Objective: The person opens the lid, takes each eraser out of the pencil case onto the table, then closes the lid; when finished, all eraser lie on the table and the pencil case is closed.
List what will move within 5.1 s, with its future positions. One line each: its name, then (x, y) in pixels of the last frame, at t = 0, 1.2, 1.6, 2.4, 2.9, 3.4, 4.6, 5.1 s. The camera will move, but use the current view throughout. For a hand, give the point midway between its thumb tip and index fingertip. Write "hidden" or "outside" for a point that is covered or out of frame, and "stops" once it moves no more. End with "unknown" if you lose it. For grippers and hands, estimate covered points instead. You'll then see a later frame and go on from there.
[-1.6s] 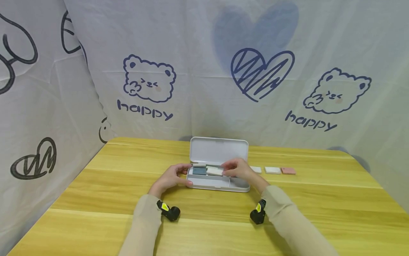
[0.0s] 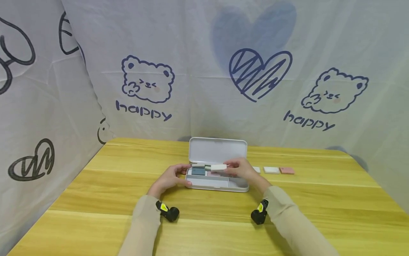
white eraser: (219, 167) (246, 166) (255, 168) (256, 175) stops
right hand: (222, 166) (249, 165) (256, 167) (258, 173) (258, 174) (259, 171) (237, 167) (227, 167)

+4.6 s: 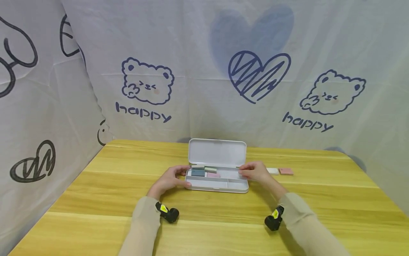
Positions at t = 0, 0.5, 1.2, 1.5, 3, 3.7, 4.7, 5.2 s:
light pink eraser: (213, 176) (213, 176) (213, 176) (214, 175) (215, 174) (222, 171) (241, 173) (253, 174)
right hand: (236, 168) (226, 168) (217, 172) (216, 173) (217, 170) (224, 169) (242, 171) (254, 172)

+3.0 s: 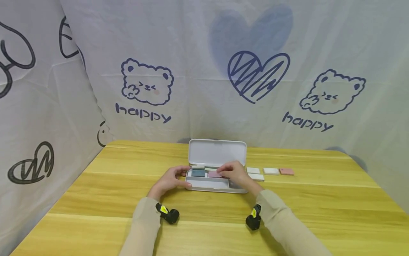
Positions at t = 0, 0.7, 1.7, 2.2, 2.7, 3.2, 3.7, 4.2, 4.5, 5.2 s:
light pink eraser: (215, 174) (222, 171) (241, 174) (253, 175) (266, 174) (272, 174) stops
right hand: (217, 170) (224, 169) (242, 171) (254, 172) (267, 171) (272, 171) (271, 173) (271, 173) (270, 171) (253, 165)

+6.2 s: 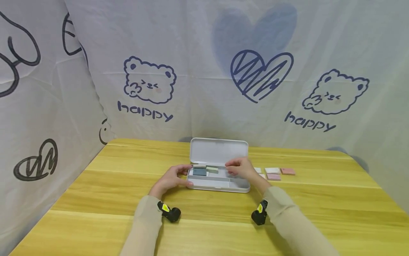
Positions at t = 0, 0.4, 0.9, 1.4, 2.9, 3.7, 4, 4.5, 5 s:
pale green eraser: (212, 170) (212, 170) (212, 169) (212, 170) (228, 170) (244, 174) (253, 176) (270, 176) (281, 175)
right hand: (224, 165) (218, 168) (217, 170) (217, 170) (231, 166) (247, 171) (255, 173) (270, 174) (280, 171)

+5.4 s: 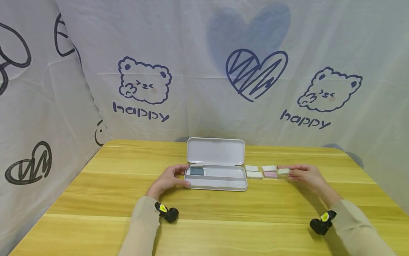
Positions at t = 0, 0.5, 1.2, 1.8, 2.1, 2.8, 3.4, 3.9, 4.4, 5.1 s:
right hand: (284, 168) (284, 170) (285, 172) (286, 172) (286, 170) (269, 166) (247, 164) (227, 163) (209, 165) (202, 168)

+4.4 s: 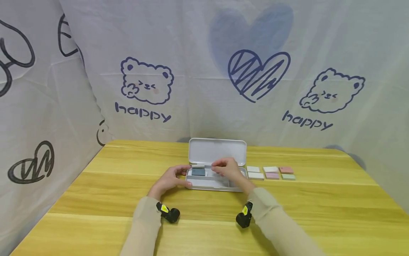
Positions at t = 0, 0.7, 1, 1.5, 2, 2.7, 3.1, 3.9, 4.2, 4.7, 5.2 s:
blue eraser: (198, 172) (198, 172) (198, 172) (198, 172) (199, 172) (203, 169) (207, 166) (226, 165) (233, 165) (248, 167) (258, 173)
right hand: (211, 165) (204, 169) (203, 170) (202, 170) (203, 170) (207, 166) (212, 163) (229, 163) (237, 163) (251, 165) (260, 171)

